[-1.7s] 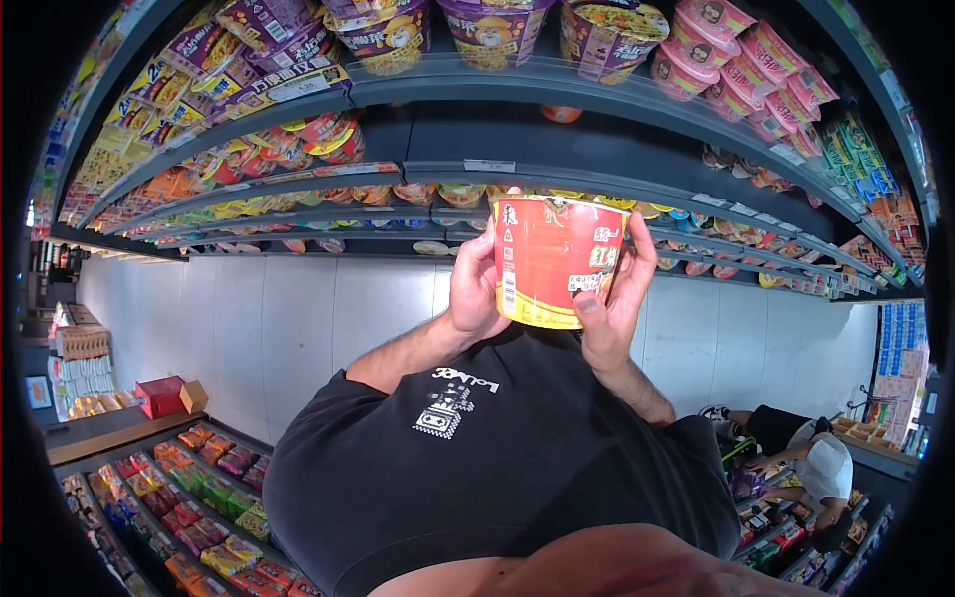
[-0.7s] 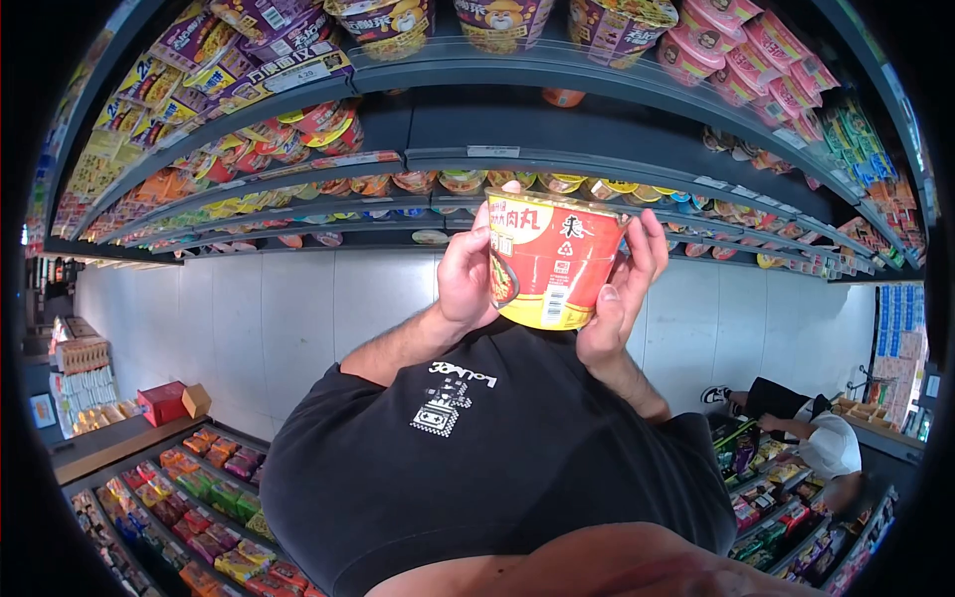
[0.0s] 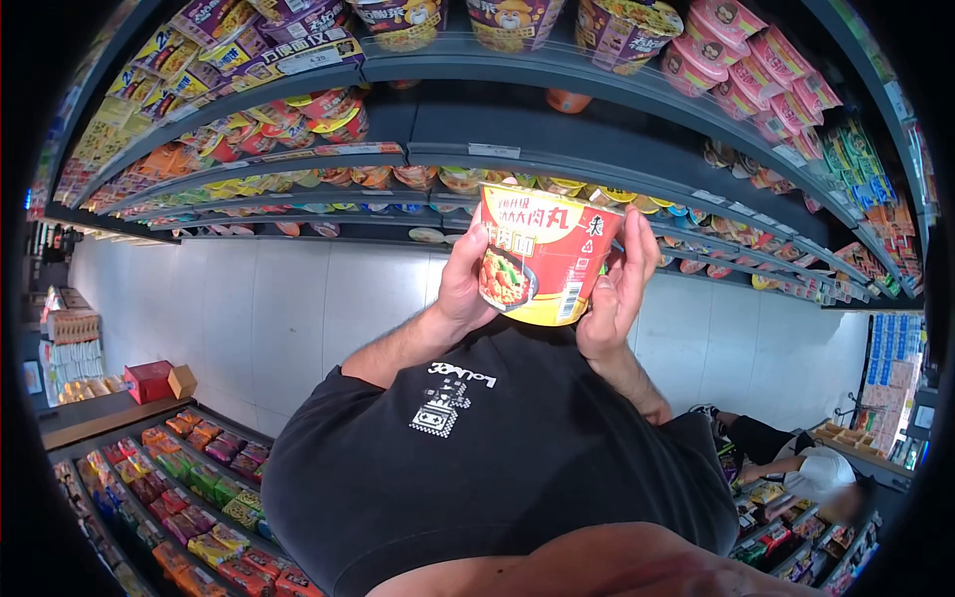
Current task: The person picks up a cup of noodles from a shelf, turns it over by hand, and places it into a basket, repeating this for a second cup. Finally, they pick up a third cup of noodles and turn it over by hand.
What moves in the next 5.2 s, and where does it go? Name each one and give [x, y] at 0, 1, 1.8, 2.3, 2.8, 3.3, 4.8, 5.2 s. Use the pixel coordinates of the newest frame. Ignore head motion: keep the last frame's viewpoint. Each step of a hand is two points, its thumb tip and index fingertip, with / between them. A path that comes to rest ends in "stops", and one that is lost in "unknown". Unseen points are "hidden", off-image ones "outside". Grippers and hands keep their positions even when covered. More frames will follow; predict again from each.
left hand: [477, 227]/[516, 192] [466, 237]/[509, 189] [472, 227]/[501, 183] [467, 239]/[514, 191] [471, 223]/[522, 188] [487, 225]/[532, 197] [478, 238]/[489, 188] [485, 227]/[498, 189]
right hand: [606, 281]/[631, 217] [597, 275]/[613, 212] [610, 277]/[614, 209] [602, 274]/[608, 212] [614, 279]/[633, 217] [614, 293]/[637, 222] [612, 290]/[621, 214] [599, 292]/[611, 221]

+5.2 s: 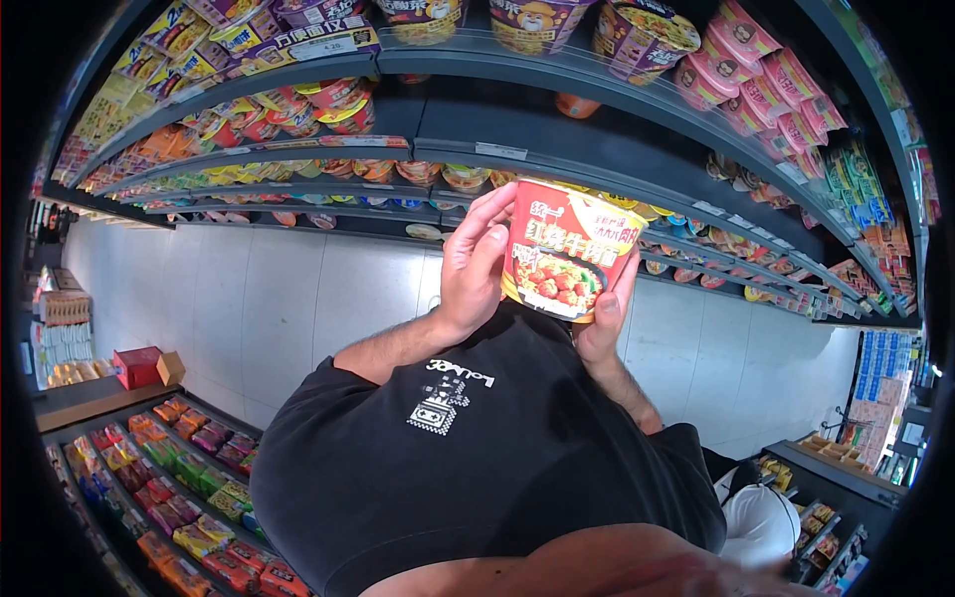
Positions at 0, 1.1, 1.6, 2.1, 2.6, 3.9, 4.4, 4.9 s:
red and yellow noodle cup: [570, 251] [564, 247] [571, 256] [574, 263] [559, 266] [567, 251] [620, 279] [641, 300]
left hand: [499, 228]/[513, 191] [497, 229]/[513, 187] [511, 258]/[533, 202] [506, 248]/[521, 196] [510, 280]/[505, 198] [525, 298]/[507, 211] [617, 355]/[586, 277] [631, 346]/[615, 288]
right hand: [609, 299]/[620, 229] [613, 285]/[620, 242] [627, 306]/[614, 250] [629, 310]/[614, 255] [610, 323]/[589, 257] [641, 319]/[618, 253] [686, 321]/[656, 277] [693, 326]/[685, 283]

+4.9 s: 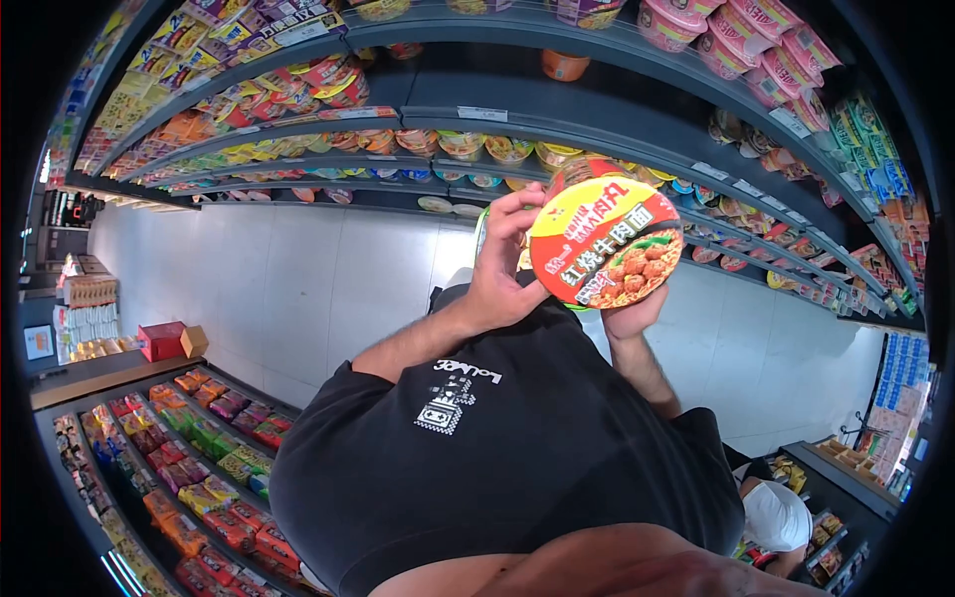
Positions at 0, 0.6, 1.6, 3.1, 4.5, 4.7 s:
red and yellow noodle cup: [601, 243] [586, 222] [515, 267] [501, 264] stops
red and yellow noodle cup: [328, 73] [328, 73] hidden hidden [330, 117] [368, 158]
left hand: [573, 283]/[540, 212] [565, 277]/[525, 208] [352, 320]/[350, 316] [346, 266]/[346, 260] [315, 121]/[311, 113] [318, 169]/[352, 144]
right hand: [659, 272]/[650, 224] [632, 262]/[619, 219] [517, 272]/[520, 278] [513, 348]/[521, 352] [539, 279]/[544, 276] [515, 213]/[528, 195]

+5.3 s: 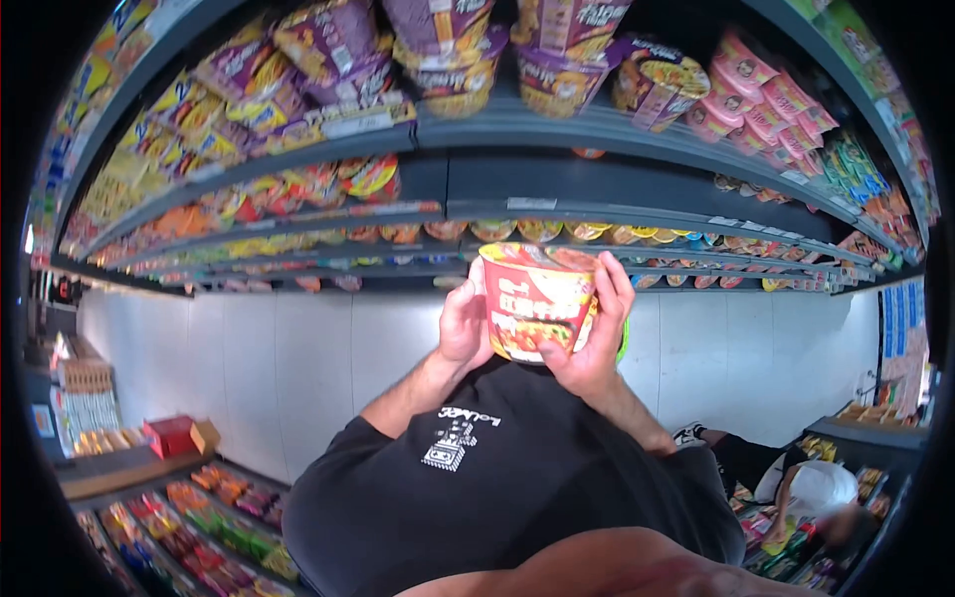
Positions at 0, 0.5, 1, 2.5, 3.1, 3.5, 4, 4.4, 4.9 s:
red and yellow noodle cup: [539, 301] [567, 289] [621, 312] [599, 307] [603, 306] [594, 310] [594, 305] [603, 307] [610, 310]
left hand: [469, 282]/[509, 261] [507, 267]/[552, 242] [570, 303]/[593, 258] [544, 283]/[570, 249] [550, 288]/[575, 248] [538, 294]/[565, 251] [543, 294]/[573, 256] [543, 284]/[572, 251] [558, 298]/[585, 261]
right hand: [535, 344]/[604, 270] [586, 337]/[638, 257] [662, 343]/[673, 271] [652, 329]/[660, 265] [654, 328]/[659, 262] [647, 325]/[654, 261] [644, 317]/[658, 263] [654, 332]/[664, 263] [667, 338]/[660, 257]

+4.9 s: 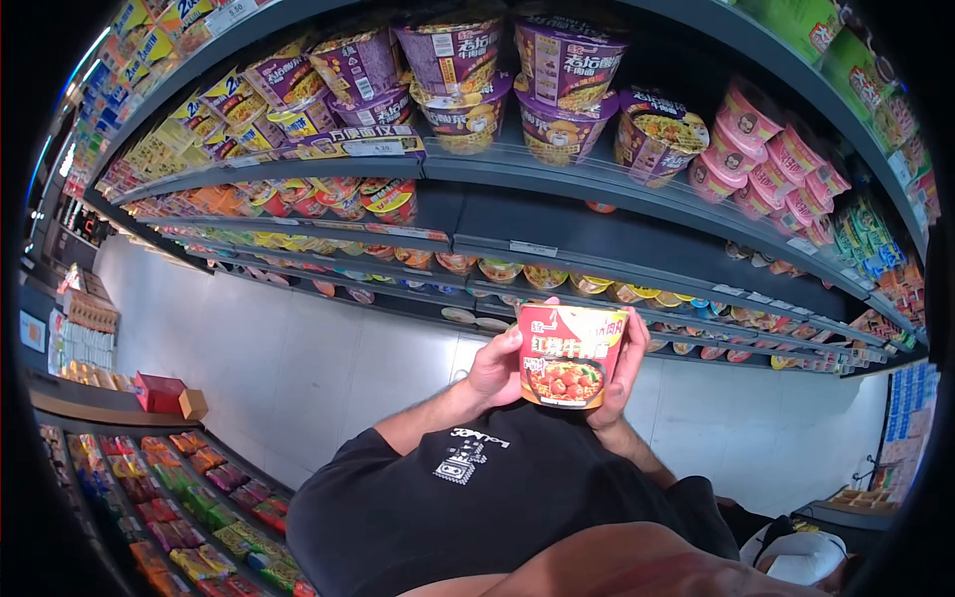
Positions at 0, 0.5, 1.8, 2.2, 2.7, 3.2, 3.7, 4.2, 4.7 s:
red and yellow noodle cup: [569, 354] [560, 348] [562, 354] [564, 353] [561, 350] [570, 348] [575, 355] [574, 348] [582, 340]
left hand: [517, 333]/[558, 305] [492, 313]/[555, 315] [511, 315]/[555, 301] [513, 320]/[559, 299] [507, 318]/[558, 305] [519, 315]/[560, 296] [527, 327]/[563, 306] [515, 314]/[545, 287] [533, 331]/[541, 277]
right hand: [617, 389]/[632, 311] [600, 380]/[622, 312] [602, 384]/[625, 319] [610, 381]/[631, 320] [610, 378]/[625, 320] [616, 373]/[637, 316] [624, 382]/[640, 320] [630, 362]/[611, 316] [597, 386]/[633, 314]

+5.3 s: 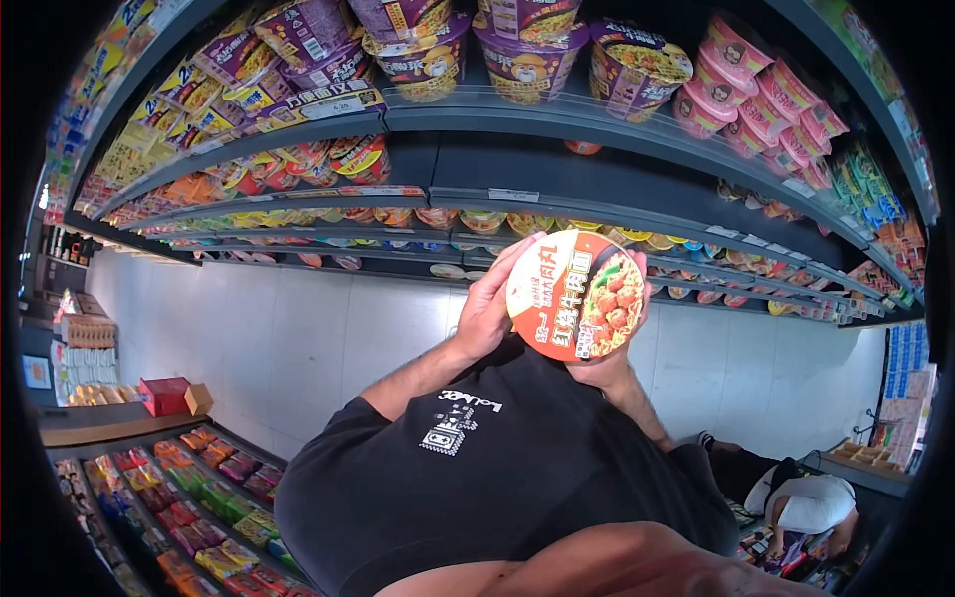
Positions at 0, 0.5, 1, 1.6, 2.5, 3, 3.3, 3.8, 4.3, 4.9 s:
red and yellow noodle cup: [575, 297] [588, 280] [547, 289] [560, 281] [576, 336] [526, 345] [525, 333] stops
left hand: [514, 280]/[533, 245] [531, 284]/[536, 251] [489, 273]/[515, 258] [496, 271]/[521, 244] [506, 325]/[507, 303] [391, 377]/[381, 370] [387, 378]/[379, 371] [398, 370]/[388, 364] [384, 307]/[362, 303] [382, 164]/[345, 151]
right hand: [545, 342]/[637, 275] [591, 337]/[604, 285] [549, 339]/[605, 279] [556, 330]/[606, 272] [580, 337]/[578, 341] [536, 341]/[544, 350] [532, 329]/[546, 326] [535, 356]/[548, 357] [601, 378]/[602, 381] [577, 398]/[585, 396]

